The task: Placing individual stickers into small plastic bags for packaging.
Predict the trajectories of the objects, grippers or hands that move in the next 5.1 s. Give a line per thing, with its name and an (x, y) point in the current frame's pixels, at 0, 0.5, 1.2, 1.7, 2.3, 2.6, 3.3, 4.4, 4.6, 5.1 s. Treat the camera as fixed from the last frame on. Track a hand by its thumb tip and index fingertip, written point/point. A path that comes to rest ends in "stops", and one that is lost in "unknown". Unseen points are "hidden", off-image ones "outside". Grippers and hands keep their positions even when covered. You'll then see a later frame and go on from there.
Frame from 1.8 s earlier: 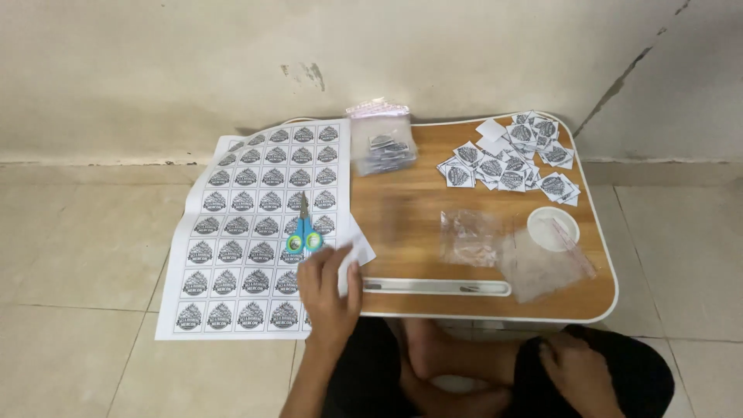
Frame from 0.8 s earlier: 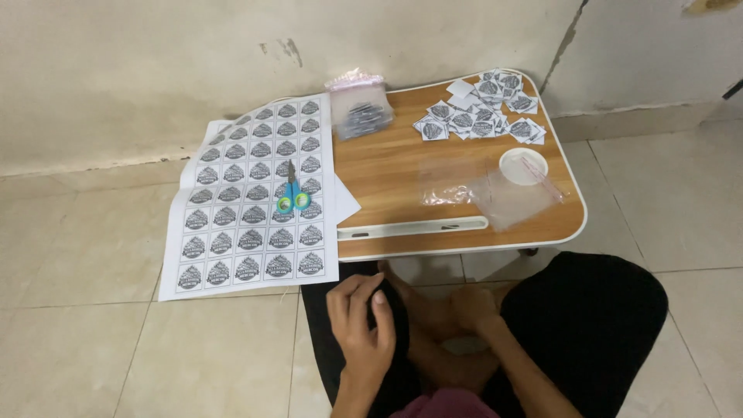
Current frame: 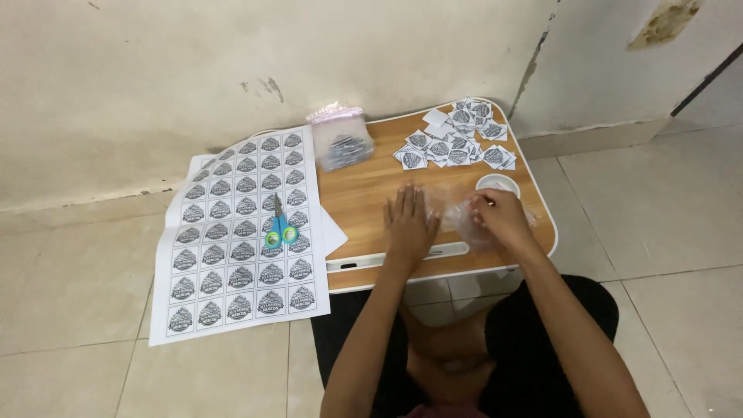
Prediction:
small clear plastic bag: (437, 207) (430, 204) (443, 197) (430, 168) (416, 179) (426, 167) (427, 185) (440, 205) (439, 181) (452, 168)
left hand: (437, 215)/(419, 190) (440, 212)/(421, 186) (436, 198)/(424, 190) (426, 192)/(433, 178) (413, 186)/(413, 202) (432, 179)/(434, 186) (449, 196)/(444, 184) (424, 197)/(423, 197) (436, 193)/(436, 193) (454, 190)/(453, 190)
right hand: (474, 201)/(469, 199) (441, 205)/(448, 203) (455, 194)/(455, 189) (435, 204)/(430, 184) (421, 213)/(420, 186) (443, 197)/(432, 182) (461, 197)/(450, 199) (457, 203)/(458, 199) (478, 189)/(472, 182) (481, 192)/(465, 181)

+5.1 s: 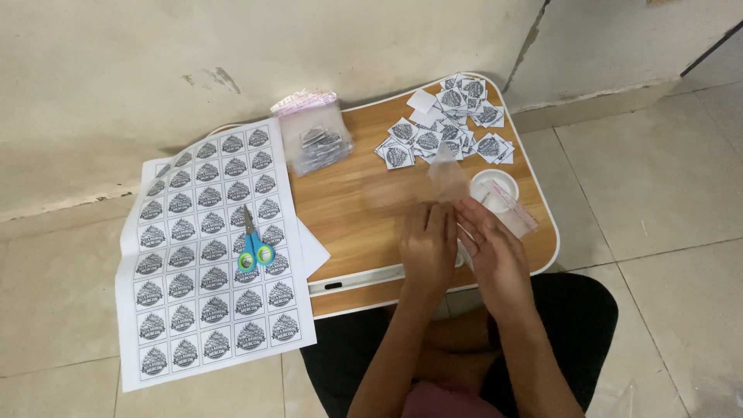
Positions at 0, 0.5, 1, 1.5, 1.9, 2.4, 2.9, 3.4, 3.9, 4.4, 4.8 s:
small clear plastic bag: (448, 182) (438, 189) (465, 205) (432, 212) (409, 191) (405, 193) (400, 194) (408, 192) stops
square printed sticker: hidden hidden hidden hidden hidden hidden (434, 195) (409, 202) (400, 194) (399, 187) (398, 187)
left hand: (451, 209)/(451, 209) (464, 221)/(465, 217) (497, 248)/(497, 243) (428, 209)/(444, 187) (372, 173)/(373, 153) (368, 173)/(370, 155) (371, 174)/(374, 157) (379, 175)/(384, 152) (381, 176)/(385, 148) (388, 179)/(393, 149) (386, 178)/(394, 151)
right hand: (485, 216)/(464, 196) (514, 208)/(467, 191) (538, 211)/(486, 174) (485, 194)/(437, 193) (471, 176)/(469, 169) (454, 163)/(451, 158) (450, 199)/(441, 202) (423, 204)/(415, 205) (439, 214)/(425, 199) (422, 210)/(413, 210) (419, 203)/(410, 199)

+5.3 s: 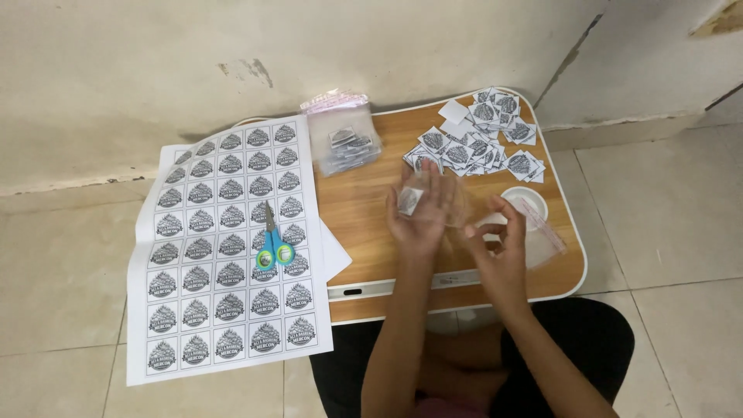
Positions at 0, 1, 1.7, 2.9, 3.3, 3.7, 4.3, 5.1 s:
small clear plastic bag: (432, 200) (475, 201) (451, 191) (342, 125) stops
square printed sticker: (410, 201) (461, 221) (452, 221) (348, 132) stops
left hand: (389, 185)/(401, 165) (457, 216)/(454, 217) (421, 217)/(417, 216) (322, 123)/(306, 99) (397, 159)/(394, 147) (465, 223)/(465, 221) (509, 237)/(508, 236) (471, 225)/(468, 226)
right hand: (467, 228)/(493, 195) (522, 196)/(547, 159) (466, 227)/(466, 221) (539, 208)/(532, 199) (531, 223)/(552, 213) (549, 218)/(557, 221) (549, 218)/(548, 213) (537, 230)/(538, 224)

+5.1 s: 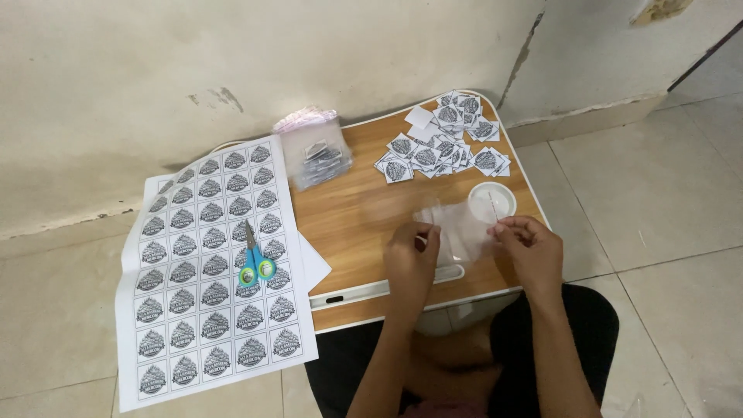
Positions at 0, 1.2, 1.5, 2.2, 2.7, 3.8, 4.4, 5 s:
small clear plastic bag: (459, 231) (452, 238) (434, 212) (439, 207) (467, 230) (416, 209) (418, 210) (409, 210)
square printed sticker: hidden hidden hidden hidden hidden (490, 160) (489, 155) (442, 223)
left hand: (433, 230)/(431, 231) (442, 239)/(444, 234) (425, 230)/(429, 233) (462, 241)/(461, 242) (486, 267)/(478, 249) (381, 189)/(382, 172) (382, 188)/(383, 171) (376, 191)/(378, 172)
right hand: (499, 229)/(499, 223) (483, 228)/(466, 236) (489, 241)/(494, 220) (499, 232)/(461, 213) (525, 234)/(484, 197) (506, 157)/(505, 150) (483, 170)/(491, 159) (452, 228)/(455, 223)

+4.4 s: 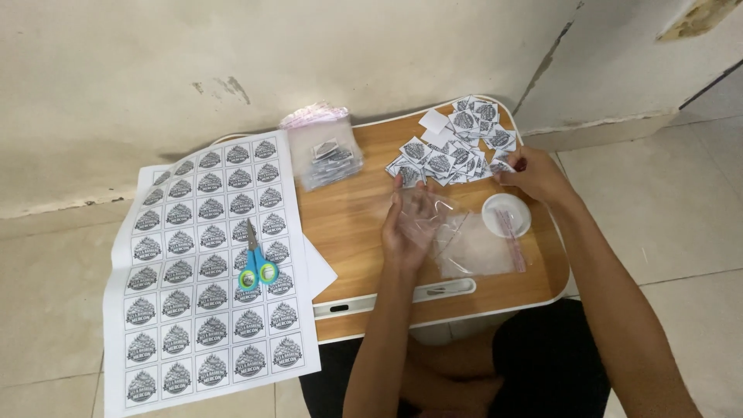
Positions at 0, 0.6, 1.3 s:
square printed sticker: (505, 166) (457, 236) (427, 230)
right hand: (498, 181)/(506, 169) (466, 241)/(469, 235) (443, 241)/(438, 232)

